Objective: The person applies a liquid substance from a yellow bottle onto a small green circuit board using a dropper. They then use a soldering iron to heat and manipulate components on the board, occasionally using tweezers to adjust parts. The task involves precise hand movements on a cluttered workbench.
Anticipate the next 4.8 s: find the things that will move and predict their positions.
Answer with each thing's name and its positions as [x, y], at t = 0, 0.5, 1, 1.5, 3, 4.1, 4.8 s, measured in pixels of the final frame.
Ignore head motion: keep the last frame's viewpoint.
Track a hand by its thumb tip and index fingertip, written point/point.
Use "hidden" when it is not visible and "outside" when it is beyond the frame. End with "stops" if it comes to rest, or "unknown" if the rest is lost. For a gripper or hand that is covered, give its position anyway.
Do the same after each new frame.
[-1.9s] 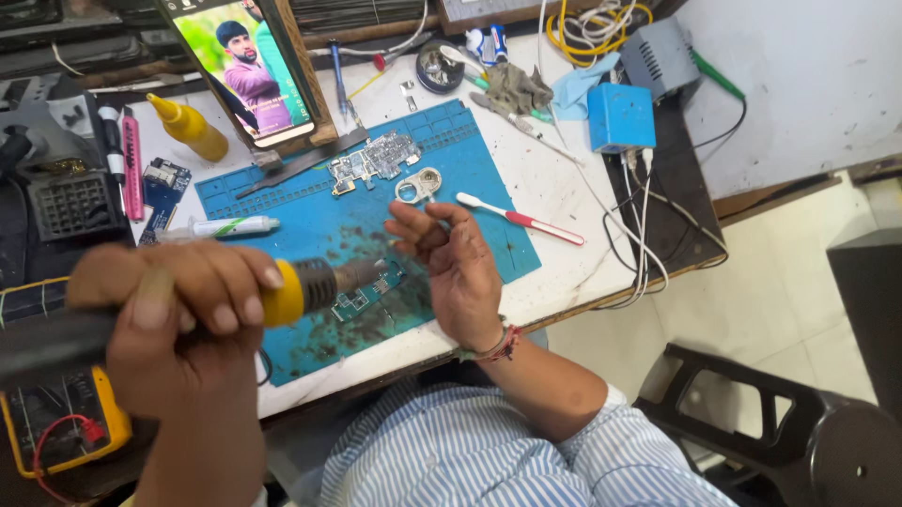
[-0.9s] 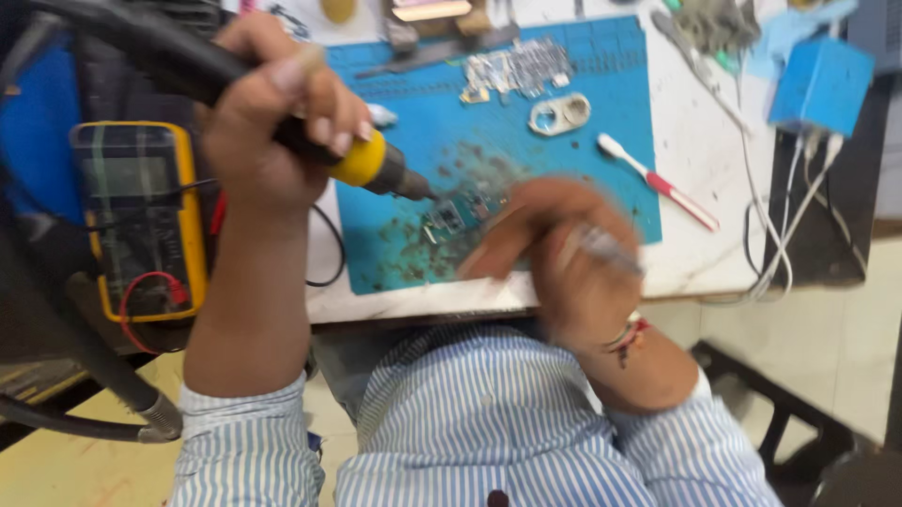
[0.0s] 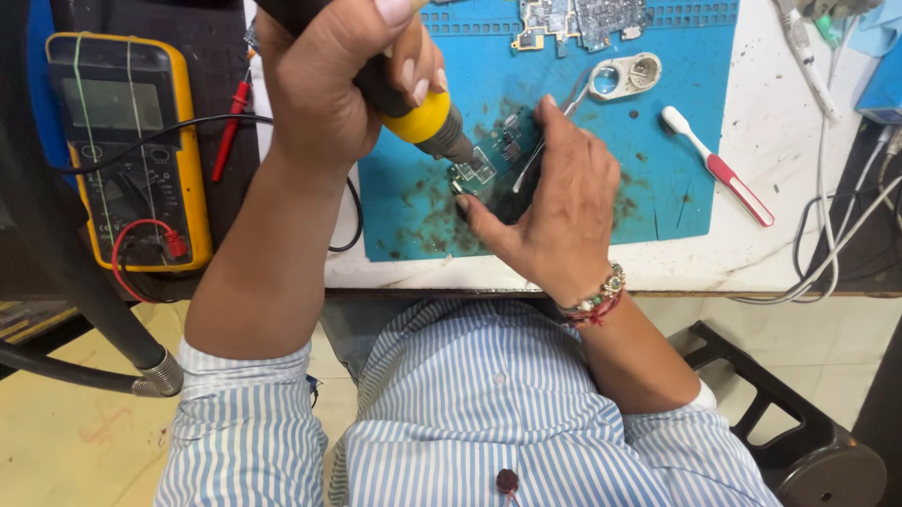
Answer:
black and yellow hot air gun: [409, 110] [407, 119] [410, 122] [408, 123] [332, 59] [336, 67] [338, 74]
curved metal tweezers: [550, 138] [584, 217] [562, 209] [496, 304] [539, 214] [545, 209] [545, 208]
left hand: outside/[392, 64] [413, 26]/[425, 68] [414, 30]/[433, 71] [400, 28]/[408, 66] [415, 42]/[404, 98] [422, 56]/[425, 92] [423, 64]/[412, 119]
right hand: [470, 204]/[552, 103] [562, 193]/[567, 168] [530, 205]/[539, 178] [471, 308]/[441, 267] [512, 209]/[519, 187] [518, 203]/[524, 188] [519, 204]/[532, 188]

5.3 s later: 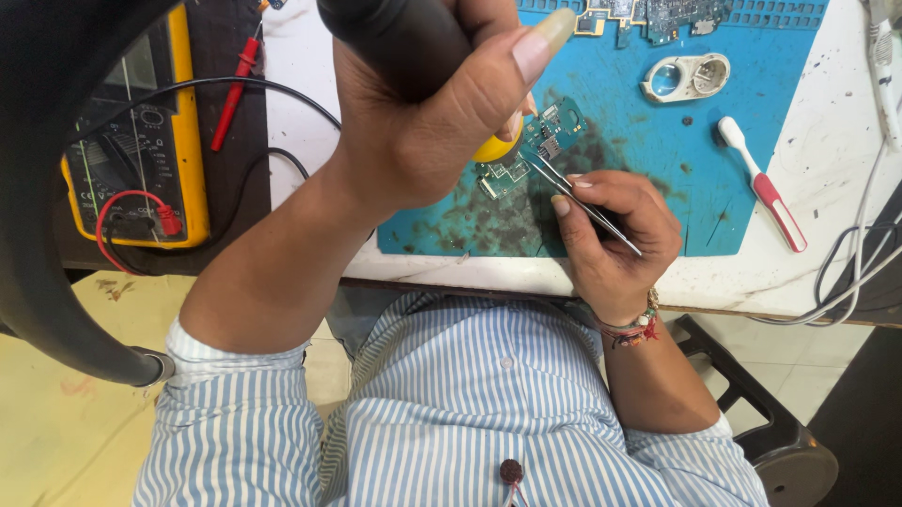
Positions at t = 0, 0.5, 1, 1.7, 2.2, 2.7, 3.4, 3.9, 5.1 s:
curved metal tweezers: [589, 207] [582, 208] [620, 217] [609, 193] [595, 194] [590, 198] [587, 200] [586, 200] [604, 195]
left hand: [534, 53]/[488, 116] [534, 61]/[484, 114] [537, 47]/[500, 110] [504, 39]/[515, 73] [532, 54]/[515, 94] [531, 50]/[503, 105] [520, 49]/[481, 109] [527, 51]/[487, 106] [514, 47]/[497, 96]
right hand: [562, 199]/[582, 190] [556, 201]/[569, 193] [601, 195]/[618, 201] [587, 183]/[604, 180] [572, 198]/[593, 184] [567, 198]/[586, 191] [566, 202]/[583, 196] [563, 200]/[582, 197] [583, 191]/[605, 189]

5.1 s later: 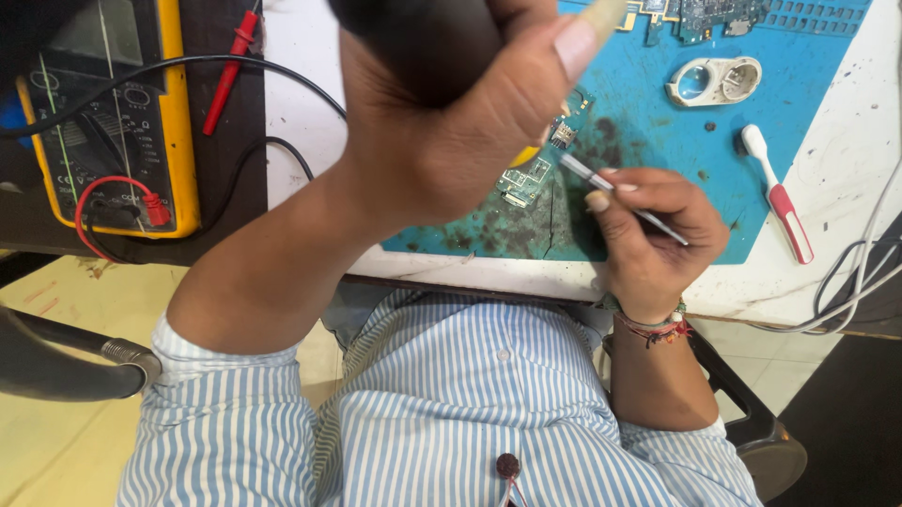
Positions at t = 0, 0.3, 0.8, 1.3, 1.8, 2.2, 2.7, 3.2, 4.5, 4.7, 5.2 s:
black and yellow hot air gun: [434, 49] [363, 55] [471, 382] outside outside outside outside stops
curved metal tweezers: [624, 199] [669, 179] [674, 181] [645, 193] [632, 198] [622, 207] [649, 199] [660, 53] [673, 55] [680, 69] [611, 199]
white flux syringe with green label: hidden hidden hidden [468, 10] [468, 10] [468, 10] [468, 10] [473, 6] [486, 15] [435, 8] [341, 37]
left hand: [564, 45]/[536, 100] [486, 24]/[503, 75] [308, 220]/[391, 158] outside outside/[16, 179] outside/[61, 208] [427, 116]/[464, 25] [434, 37]/outside [435, 44]/[468, 0] [413, 32]/outside [453, 154]/[418, 91]
right hand: [601, 193]/[626, 193] [646, 170]/[675, 172] [651, 171]/[680, 169] [628, 186]/[655, 181] [607, 190]/[631, 182] [598, 196]/[618, 190] [632, 191]/[645, 170] [623, 49]/[638, 11] [651, 63]/[664, 33] [654, 73]/[674, 42] [579, 195]/[601, 187]

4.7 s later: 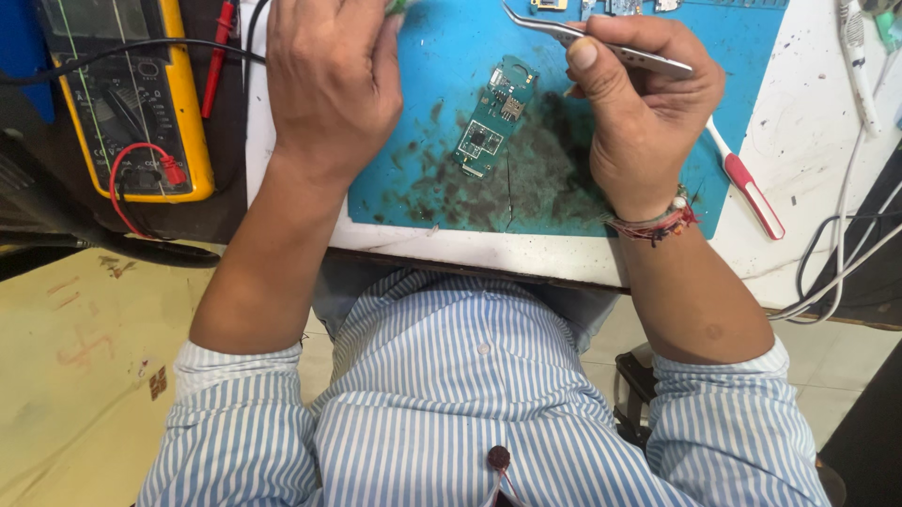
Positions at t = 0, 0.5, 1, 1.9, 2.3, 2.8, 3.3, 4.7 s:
curved metal tweezers: [603, 45] [568, 168] [562, 162] [560, 165] [562, 165] [560, 163] [558, 162] [611, 121]
small green circuit board: [496, 117] [496, 117] [496, 117] [494, 124] [493, 124] [493, 122] [492, 124] [506, 145]
left hand: [384, 29]/outside [423, 135]/[388, 74] [449, 194]/[418, 164] [495, 182]/[457, 135] [495, 182]/[457, 135] [495, 181]/[457, 134] [493, 180]/[457, 133] [495, 223]/[499, 173]
right hand: [581, 49]/[596, 24] [535, 167]/[553, 158] [523, 156]/[541, 153] [519, 158]/[538, 155] [518, 158]/[539, 155] [517, 157]/[538, 153] [522, 158]/[540, 155] [597, 128]/[612, 112]

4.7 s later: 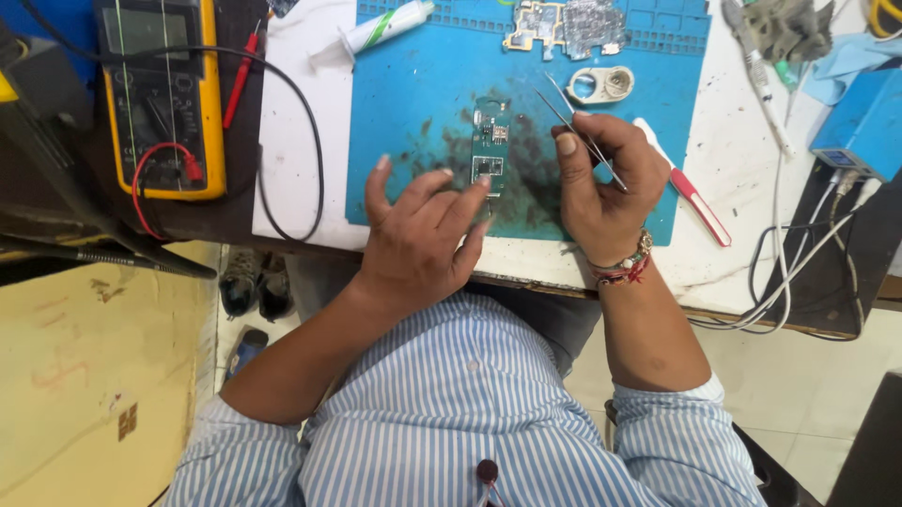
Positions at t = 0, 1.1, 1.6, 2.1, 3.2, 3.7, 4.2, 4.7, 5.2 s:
curved metal tweezers: [582, 135] [670, 41] [658, 47] stops
small green circuit board: [489, 148] [472, 137] stops
dark corded soldering iron: hidden hidden hidden [586, 37] [546, 245] [566, 245] [556, 242] stops
left hand: [478, 221]/[483, 173] [454, 177]/[436, 128] [446, 176]/[439, 123] [445, 180]/[437, 128] [431, 179]/[425, 150] [428, 177]/[426, 146] [439, 174]/[434, 132] stops
right hand: [568, 133]/[580, 119] [526, 98]/[551, 45] [293, 19]/outside outside [512, 220]/[526, 212] [531, 216]/[545, 209] [526, 210]/[542, 206] stops

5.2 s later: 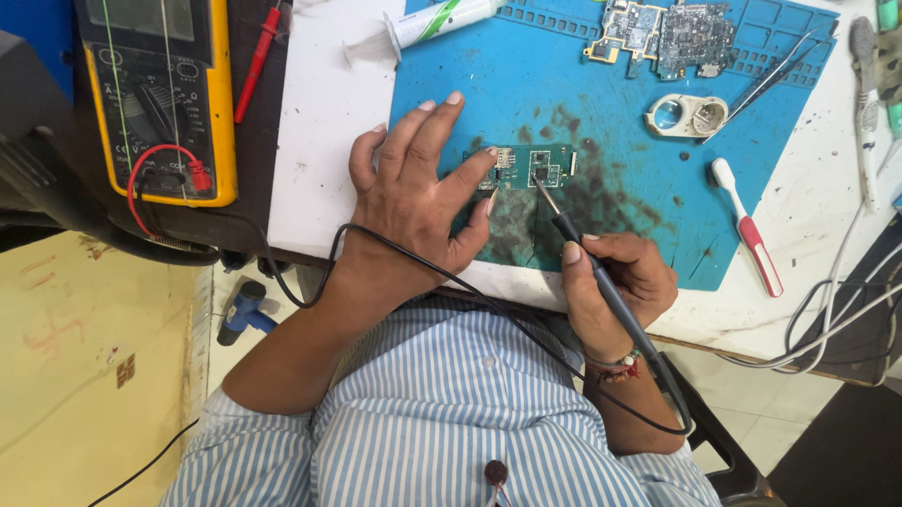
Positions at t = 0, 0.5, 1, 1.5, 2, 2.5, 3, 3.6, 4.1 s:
dark corded soldering iron: [606, 287] [618, 288] [616, 267] [607, 279] [601, 275] stops
left hand: [484, 202]/[486, 157] [482, 207]/[484, 139] [511, 261]/[491, 216] [522, 242]/[513, 121] stops
right hand: [577, 245]/[593, 242] [589, 247]/[607, 242] [597, 234]/[614, 226] [579, 238]/[595, 230] [568, 235]/[584, 230] stops

